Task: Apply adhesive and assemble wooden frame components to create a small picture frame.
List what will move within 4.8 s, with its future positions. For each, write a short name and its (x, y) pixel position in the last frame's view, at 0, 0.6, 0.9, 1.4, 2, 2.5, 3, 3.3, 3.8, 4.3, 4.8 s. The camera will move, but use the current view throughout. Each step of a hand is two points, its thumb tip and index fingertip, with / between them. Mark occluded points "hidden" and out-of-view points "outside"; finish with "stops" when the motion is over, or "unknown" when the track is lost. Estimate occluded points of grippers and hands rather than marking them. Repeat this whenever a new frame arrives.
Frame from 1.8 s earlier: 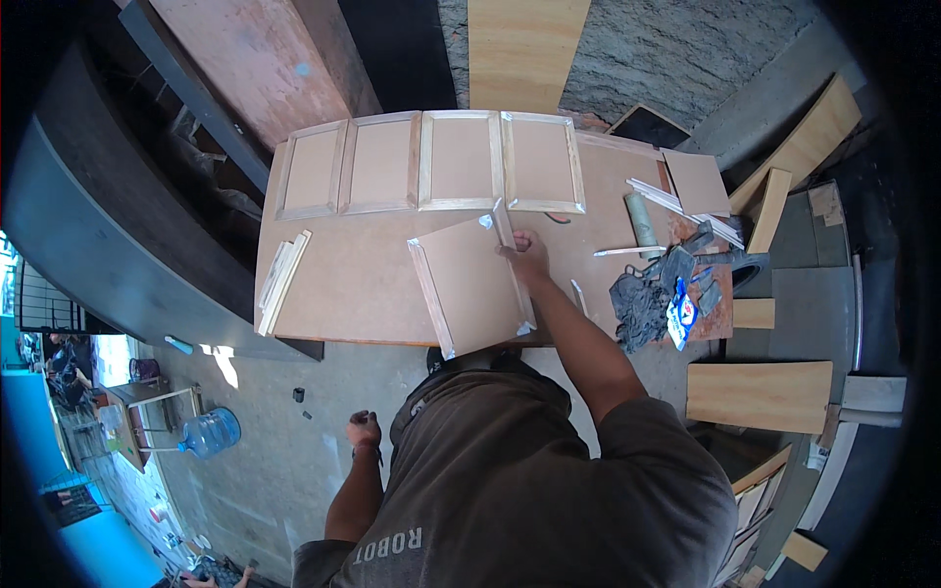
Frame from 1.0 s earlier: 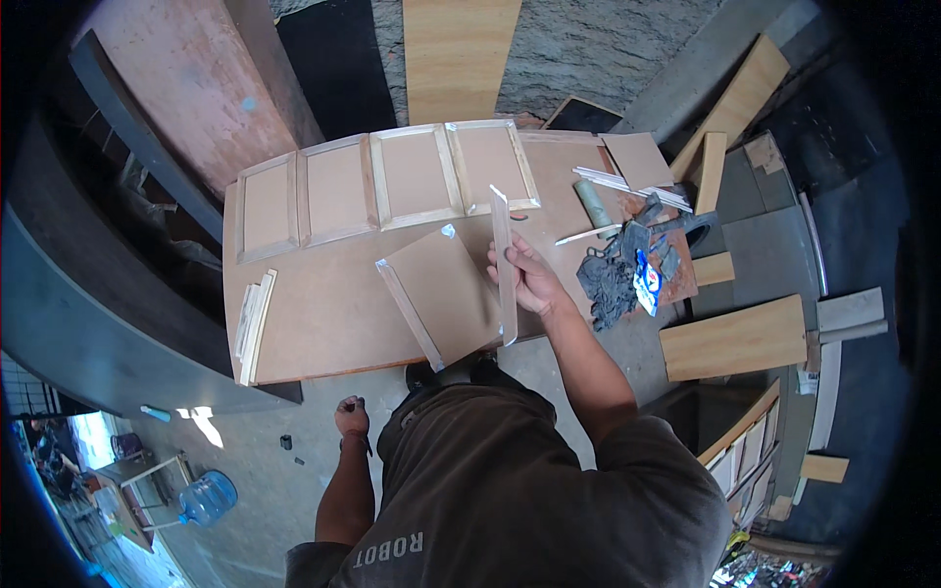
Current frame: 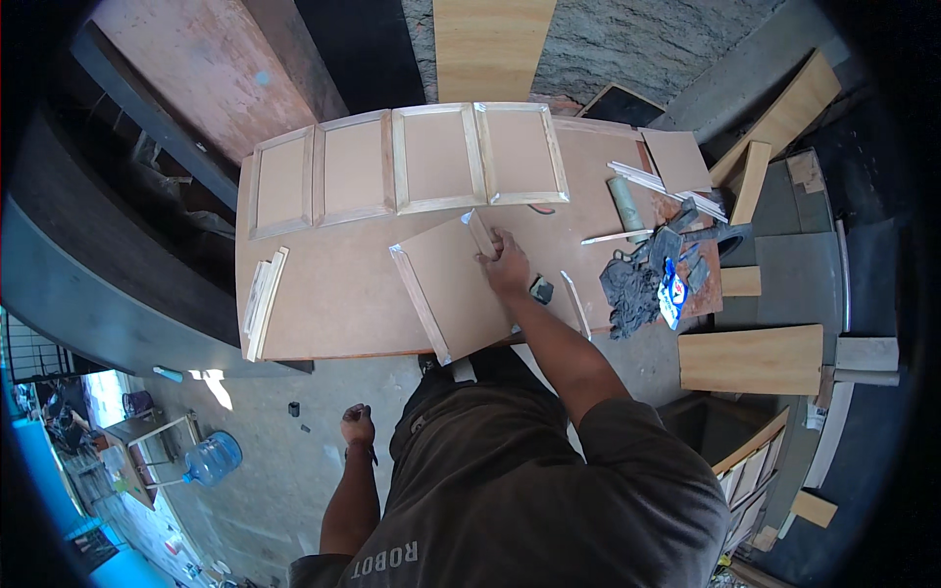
long mitered wooden strip: (491, 263) (489, 265) (488, 265) (487, 267) (492, 276) (486, 289) (479, 287) stops
left hand: (366, 406)/(363, 406) (366, 406)/(362, 406) (366, 408)/(360, 408) (368, 405)/(363, 404) (407, 307)/(394, 301) (427, 301)/(415, 282) (466, 302)/(456, 284) (473, 303)/(464, 285) stops
right hand: (479, 256)/(497, 230) (477, 262)/(493, 233) (476, 262)/(493, 232) (476, 264)/(496, 235) (495, 272)/(511, 260) (502, 303)/(515, 284) (494, 319)/(504, 293) stops

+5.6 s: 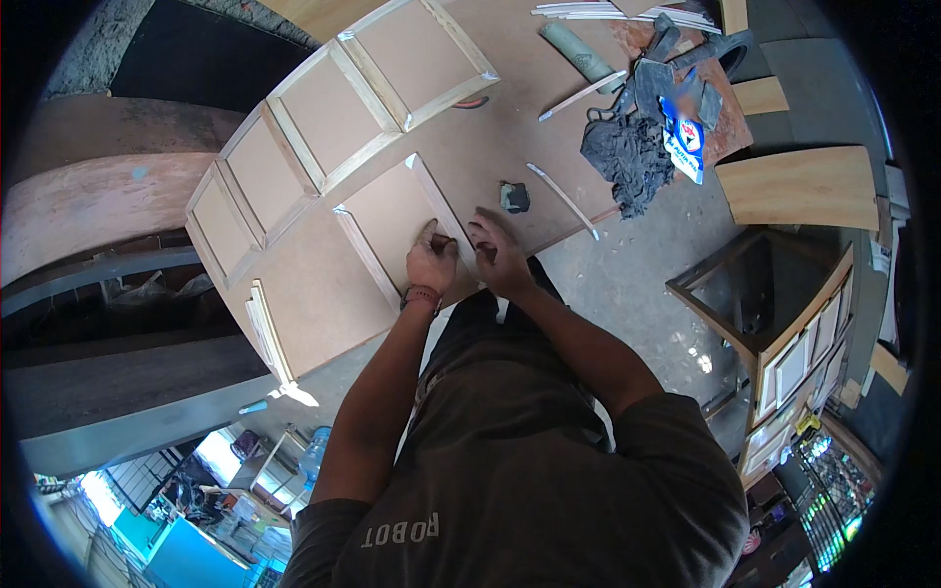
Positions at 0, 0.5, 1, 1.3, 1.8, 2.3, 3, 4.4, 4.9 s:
short mitered wooden strip: (581, 93) (581, 93) (581, 93) (581, 93) (581, 93) (581, 93) (581, 93) (584, 92) (501, 157)
left hand: (452, 244)/(436, 222) (455, 254)/(441, 228) (455, 253)/(440, 229) (455, 254)/(441, 229) (455, 254)/(440, 228) (432, 254)/(420, 228) (387, 281)/(377, 270) (377, 367)/(362, 368) (365, 289)/(356, 277)
right hand: (479, 250)/(476, 217) (502, 262)/(495, 227) (498, 268)/(490, 228) (499, 267)/(489, 227) (500, 263)/(491, 226) (492, 259)/(491, 224) (468, 247)/(476, 205) (583, 78)/(606, 92) (511, 146)/(542, 137)

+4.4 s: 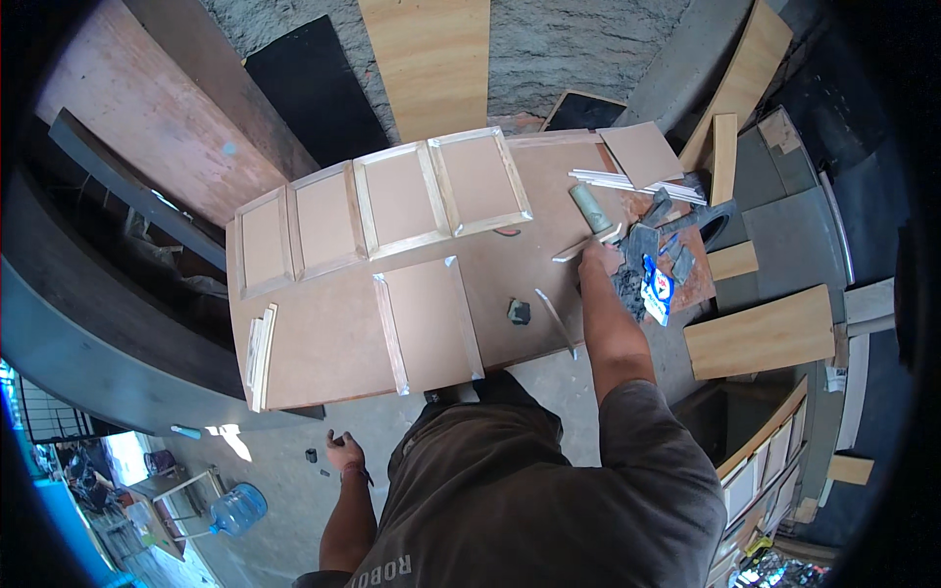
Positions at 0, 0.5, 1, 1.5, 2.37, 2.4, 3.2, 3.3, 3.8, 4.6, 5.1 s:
short mitered wooden strip: (588, 244) (530, 269) (446, 335) (402, 379) (422, 395) (422, 395) (430, 301) (426, 286) (412, 268) stops
left hand: (346, 433)/(330, 430) (383, 346)/(376, 334) (439, 334)/(444, 318) (412, 358)/(415, 343) (432, 379)/(437, 337) (433, 380)/(439, 338) (395, 319)/(353, 303) (399, 312)/(351, 304) (398, 310)/(350, 312) unknown
right hand: (590, 233)/(605, 246) (538, 264)/(559, 263) (452, 332)/(479, 312) (432, 376)/(413, 360) (447, 393)/(429, 379) (448, 394)/(430, 379) (458, 308)/(447, 295) (452, 294)/(443, 284) (430, 274)/(424, 263) stops

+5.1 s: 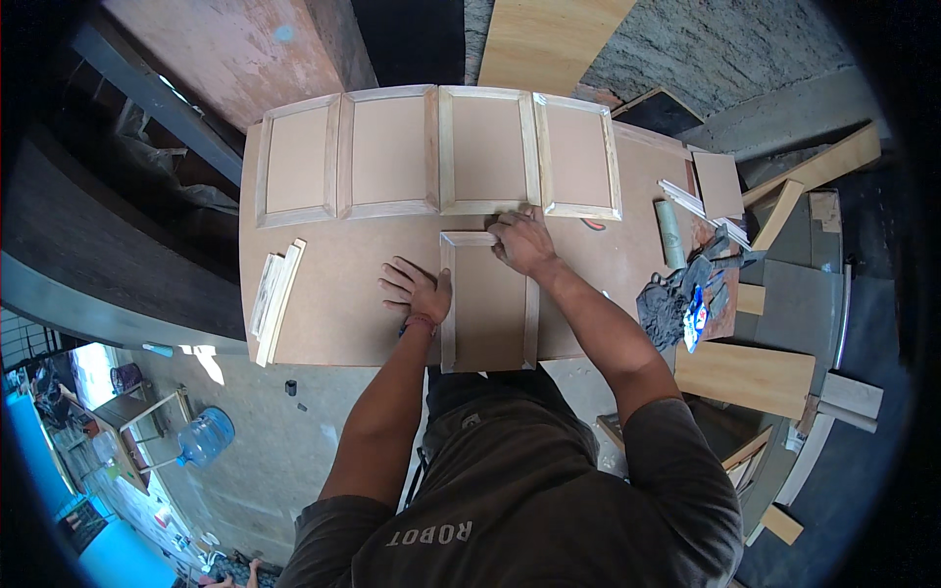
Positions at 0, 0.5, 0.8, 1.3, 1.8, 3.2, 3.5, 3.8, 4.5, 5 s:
right hand: (500, 248)/(495, 233) (502, 248)/(494, 233) (501, 248)/(493, 232) (543, 268)/(559, 256) (516, 281)/(539, 264) (520, 286)/(537, 265) (530, 288)/(550, 268) (507, 269)/(511, 249) (485, 241)/(475, 230) (485, 242)/(475, 233)

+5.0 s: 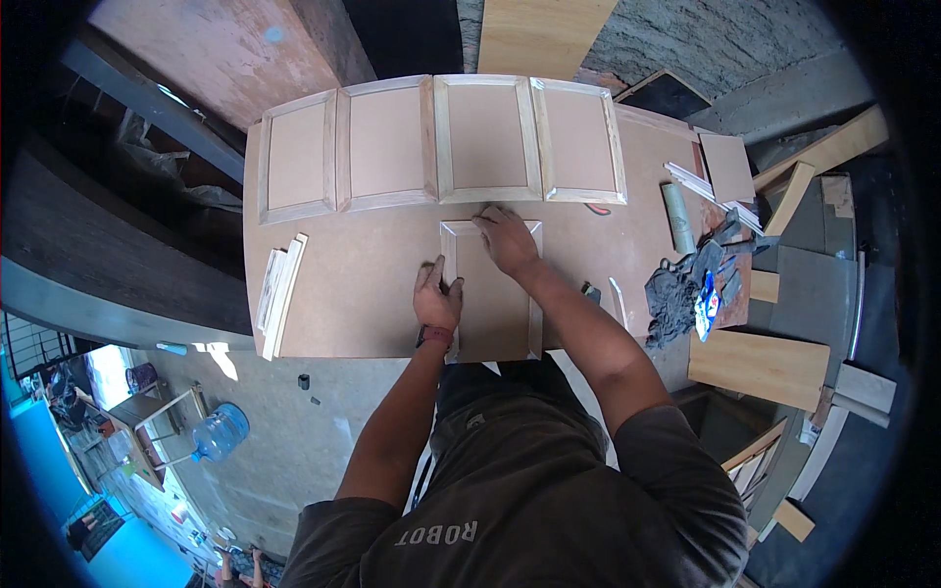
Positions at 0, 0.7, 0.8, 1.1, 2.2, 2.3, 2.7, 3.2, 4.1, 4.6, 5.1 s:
left hand: (459, 280)/(442, 256) (464, 279)/(443, 252) (467, 268)/(450, 242) (506, 238)/(513, 215) (507, 231)/(516, 219) (505, 231)/(515, 218) (506, 230)/(513, 220) (505, 233)/(514, 212) (437, 348)/(430, 346) (443, 354)/(433, 342) (442, 344)/(431, 332)
right hand: (487, 231)/(477, 221) (489, 240)/(487, 223) (505, 252)/(510, 231) (529, 265)/(546, 249) (527, 270)/(539, 254) (526, 270)/(538, 254) (526, 270)/(538, 253) (529, 270)/(546, 252) (557, 329)/(566, 316) (546, 353)/(557, 334) (563, 337)/(569, 321)

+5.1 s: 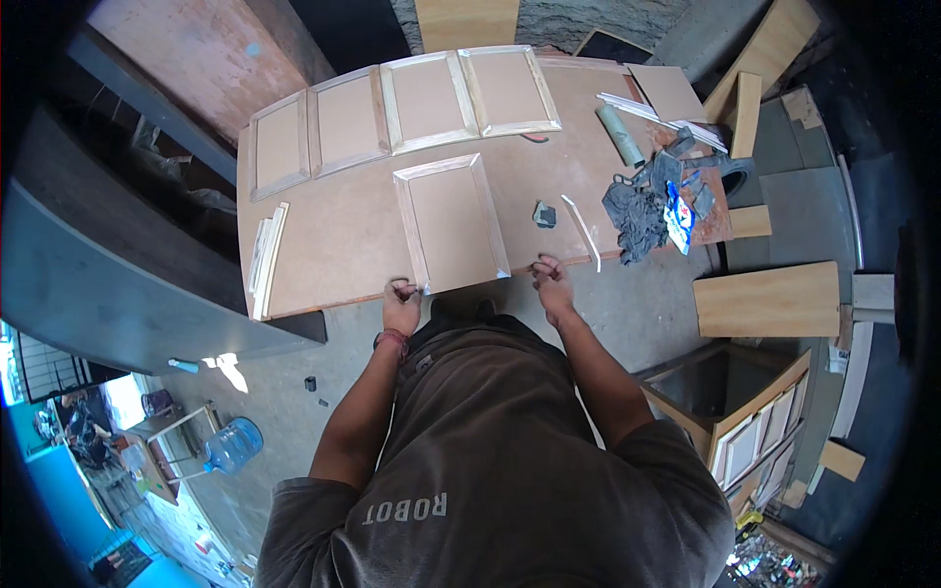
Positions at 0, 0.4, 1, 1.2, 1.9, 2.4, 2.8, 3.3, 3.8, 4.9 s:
left hand: (418, 291)/(406, 282) (372, 330)/(362, 324) (352, 298)/(354, 271) (347, 300)/(345, 278) (340, 304)/(330, 294) (388, 306)/(385, 299) (396, 331)/(393, 325) (392, 374)/(388, 366) (383, 381)/(381, 374) (383, 376)/(380, 369)
right hand: (537, 272)/(539, 256) (596, 263)/(600, 253) (583, 240)/(583, 235) (584, 243)/(587, 238) (629, 244)/(632, 251) (569, 251)/(586, 233) (449, 300)/(417, 256) (443, 303)/(398, 258) (443, 304)/(400, 256) (449, 312)/(412, 263)

